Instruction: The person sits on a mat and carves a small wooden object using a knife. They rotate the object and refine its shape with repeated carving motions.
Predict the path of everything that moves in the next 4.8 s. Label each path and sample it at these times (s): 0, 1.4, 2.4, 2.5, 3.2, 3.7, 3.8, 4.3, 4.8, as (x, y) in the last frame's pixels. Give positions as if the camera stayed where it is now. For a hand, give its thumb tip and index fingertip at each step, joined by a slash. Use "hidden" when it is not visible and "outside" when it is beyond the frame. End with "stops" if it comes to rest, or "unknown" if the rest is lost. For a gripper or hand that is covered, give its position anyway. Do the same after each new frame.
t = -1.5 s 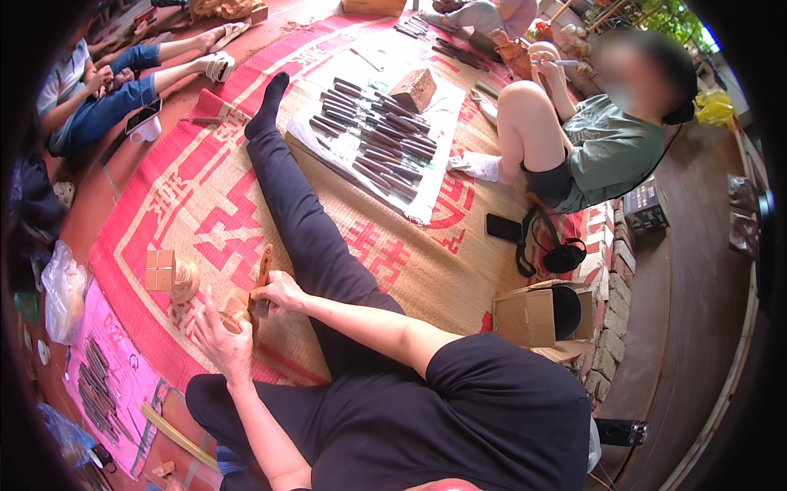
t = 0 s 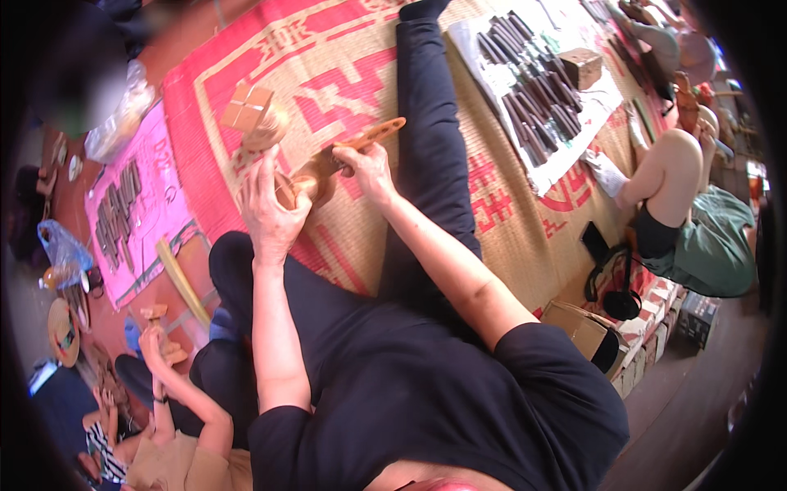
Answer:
carved wooden figurine: (299, 187) (310, 187) (299, 188) (298, 191) (293, 198) (320, 214) (318, 214) (300, 198) (297, 185)
wooden-handled brush: (357, 144) (365, 172) (359, 148) (362, 152) (354, 131) (373, 138) (371, 143) (360, 149) (352, 142)
left hand: (295, 193)/(273, 149) (308, 195)/(289, 150) (288, 196)/(266, 154) (287, 196)/(264, 155) (280, 212)/(258, 172) (322, 246)/(311, 200) (331, 235)/(300, 194) (301, 226)/(268, 167) (290, 178)/(263, 146)
right hand: (342, 152)/(340, 152) (348, 179)/(348, 183) (345, 159)/(345, 160) (345, 162)/(345, 164) (340, 136)/(342, 135) (356, 145)/(355, 143) (354, 149)/(353, 149) (345, 159)/(344, 158) (333, 150)/(332, 151)

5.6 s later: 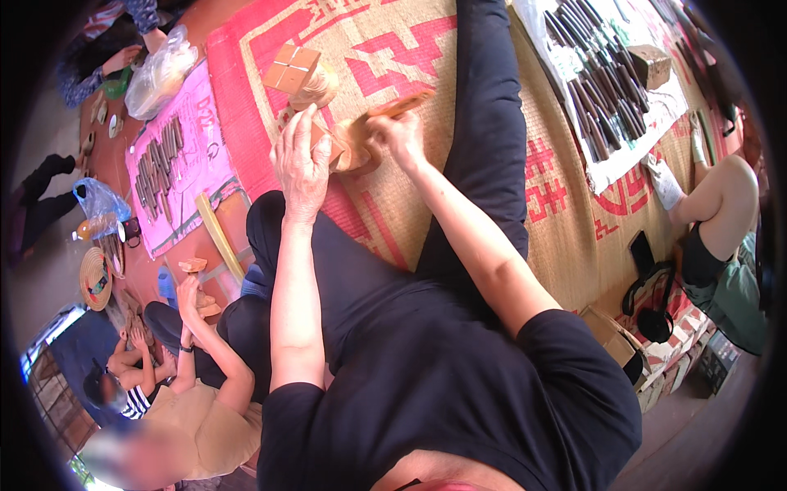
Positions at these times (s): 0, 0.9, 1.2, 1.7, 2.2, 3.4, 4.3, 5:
carved wooden figurine: (339, 147) (340, 150) (342, 149) (340, 147) (338, 151) (340, 148) (349, 169) (327, 163)
wooden-handled brush: (390, 112) (396, 113) (397, 119) (379, 129) (383, 117) (384, 125) (421, 114) (349, 130)
left hand: (328, 137)/(311, 107) (323, 133)/(305, 106) (322, 133)/(304, 107) (321, 131)/(304, 105) (320, 131)/(304, 107) (325, 131)/(309, 107) (334, 183)/(334, 141) (308, 150)/(295, 134)
right hand: (371, 119)/(371, 117) (374, 121)/(373, 120) (377, 124)/(375, 122) (365, 140)/(367, 137) (361, 130)/(359, 131) (365, 132)/(365, 133) (403, 116)/(405, 109) (342, 145)/(348, 135)

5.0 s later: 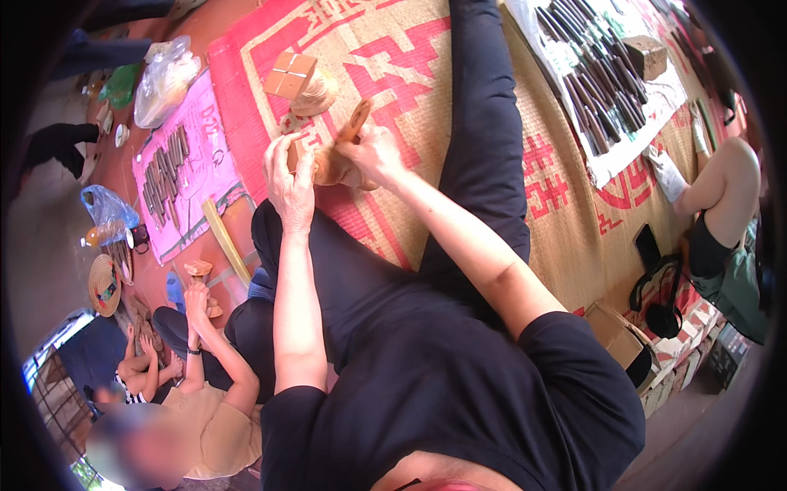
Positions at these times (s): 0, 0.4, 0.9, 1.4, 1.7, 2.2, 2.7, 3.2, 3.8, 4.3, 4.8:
carved wooden figurine: (328, 164) (338, 156) (344, 156) (342, 157) (340, 154) (348, 153) stops
wooden-handled brush: (349, 133) (360, 132) (382, 131) (369, 137) (383, 133) (375, 116) (382, 124) (390, 126) (388, 125) (409, 101) (403, 117)
left hand: (309, 152)/(296, 137) (330, 142)/(314, 125) (331, 137)/(315, 121) (331, 135)/(315, 121) (328, 139)/(310, 123) (346, 138)/(328, 120) (341, 139)/(324, 122) (331, 138)/(313, 121) (341, 136)/(323, 118) stops
right hand: (343, 147)/(349, 137) (353, 146)/(355, 140) (369, 153)/(368, 147) (354, 161)/(348, 152) (370, 144)/(367, 138) (363, 130)/(364, 124) (371, 138)/(375, 132) (375, 143)/(375, 135) (376, 138)/(376, 132) (390, 109)/(391, 99) (386, 131)/(384, 123)

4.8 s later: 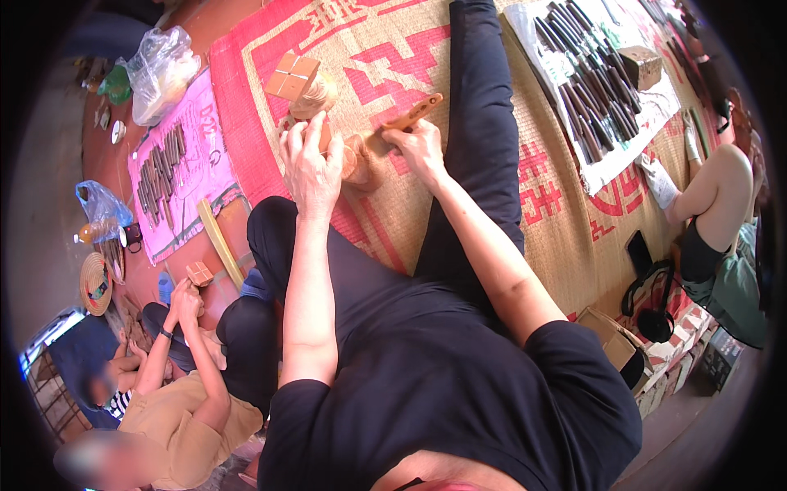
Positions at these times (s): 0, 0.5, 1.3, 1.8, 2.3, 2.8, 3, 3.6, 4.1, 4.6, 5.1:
wooden-handled brush: (402, 123) (387, 121) (399, 104) (405, 124) (402, 137) (400, 121) (399, 126) (382, 134) (409, 120) (400, 117) (388, 130)
left hand: (340, 139)/(324, 116) (342, 140)/(326, 116) (344, 144)/(328, 117) (343, 141)/(329, 116) (338, 142)/(324, 120) (323, 140)/(308, 123) (325, 140)/(309, 122) (327, 140)/(312, 121) (330, 139)/(315, 120) (318, 141)/(302, 125) (326, 139)/(310, 122)
right hand: (385, 136)/(383, 128) (374, 131)/(374, 126) (385, 115)/(384, 112) (384, 134)/(384, 134) (387, 151)/(389, 149) (387, 130)/(385, 125) (387, 132)/(387, 126) (373, 141)/(371, 133) (398, 129)/(399, 123) (384, 128)/(383, 118) (374, 141)/(373, 131)

